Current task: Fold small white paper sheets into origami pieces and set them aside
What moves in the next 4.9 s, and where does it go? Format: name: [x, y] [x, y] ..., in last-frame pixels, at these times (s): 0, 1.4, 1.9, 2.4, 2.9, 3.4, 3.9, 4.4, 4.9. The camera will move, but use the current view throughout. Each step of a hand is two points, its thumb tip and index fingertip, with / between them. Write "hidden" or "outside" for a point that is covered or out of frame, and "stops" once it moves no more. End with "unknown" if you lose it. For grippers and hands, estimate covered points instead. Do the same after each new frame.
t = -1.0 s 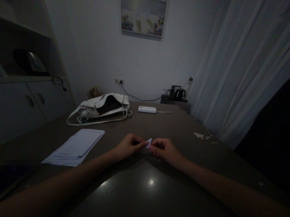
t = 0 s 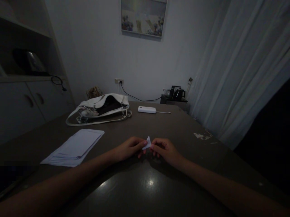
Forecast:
small folded white paper: [147, 143] [150, 140] [149, 140] [149, 142] [147, 146] [147, 145] [145, 153] [148, 144] [150, 140]
right hand: [150, 146]/[151, 151] [151, 142]/[153, 146] [151, 142]/[153, 146] [150, 145]/[152, 148] [149, 149]/[150, 152] [149, 147]/[152, 151] [147, 154]/[150, 160] [149, 147]/[151, 153] [151, 143]/[152, 148]

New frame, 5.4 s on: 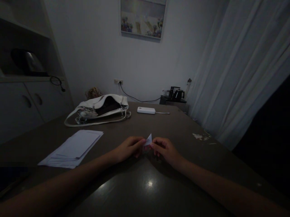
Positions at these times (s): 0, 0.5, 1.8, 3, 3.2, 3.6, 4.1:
small folded white paper: [149, 141] [149, 140] [146, 147] [147, 145] [147, 146] stops
left hand: [147, 141]/[144, 151] [147, 142]/[142, 151] [148, 143]/[146, 145] [148, 147]/[151, 143] stops

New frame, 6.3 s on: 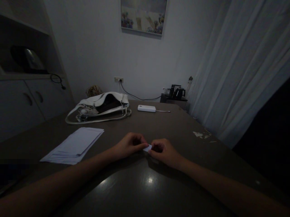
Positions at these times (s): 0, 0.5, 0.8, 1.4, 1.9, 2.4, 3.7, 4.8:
right hand: [148, 152]/[151, 155] [147, 152]/[150, 155] [148, 152]/[151, 153] [149, 146]/[149, 146] [148, 146]/[150, 145] [148, 147]/[149, 146] [151, 141]/[153, 141] [150, 144]/[151, 144]

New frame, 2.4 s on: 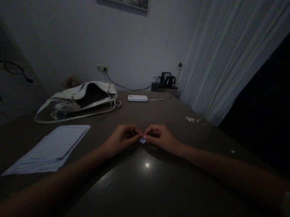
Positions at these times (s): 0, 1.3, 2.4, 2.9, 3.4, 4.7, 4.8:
small folded white paper: [143, 140] [144, 135] [143, 137] [144, 133] [142, 131] [140, 134] [139, 134]
left hand: [143, 136]/[143, 137] [144, 136]/[142, 135] [146, 139]/[143, 138] [141, 133]/[140, 134] [140, 133]/[144, 129] [142, 134]/[143, 133] [143, 135]/[144, 134]
right hand: [144, 138]/[145, 137] [146, 131]/[148, 131] [145, 135]/[147, 134] [147, 130]/[150, 130] [147, 130]/[150, 130] [144, 136]/[145, 127] [143, 136]/[143, 133]

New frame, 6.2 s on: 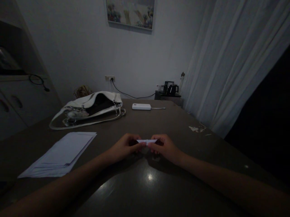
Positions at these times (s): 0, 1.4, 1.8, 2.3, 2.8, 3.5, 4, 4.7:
left hand: [147, 144]/[143, 149] [146, 144]/[143, 151] [146, 143]/[141, 150] [144, 139]/[141, 150] [143, 136]/[143, 148] [146, 143]/[141, 153] [147, 145]/[143, 151] [144, 144]/[142, 146]
right hand: [147, 144]/[151, 148] [147, 142]/[147, 149] [146, 145]/[149, 149] [148, 139]/[149, 148] [151, 136]/[153, 147] [148, 138]/[148, 144] [146, 145]/[147, 148] [147, 147]/[150, 150]

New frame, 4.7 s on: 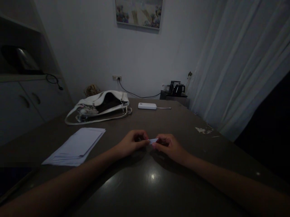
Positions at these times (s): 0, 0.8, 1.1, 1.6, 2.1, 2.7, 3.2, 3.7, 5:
small folded white paper: [153, 142] [151, 139] [147, 141] [144, 136] [147, 143] stops
left hand: [151, 141]/[148, 143] [151, 140]/[149, 140] [146, 144]/[144, 144] [140, 138]/[139, 143] [146, 145]/[145, 140] [148, 149]/[148, 142] [149, 148]/[148, 143] [148, 149]/[148, 143] [145, 145]/[147, 142]
right hand: [153, 144]/[155, 147] [153, 142]/[154, 141] [149, 146]/[150, 145] [149, 143]/[151, 144] [150, 142]/[150, 145] [149, 142]/[149, 141] stops

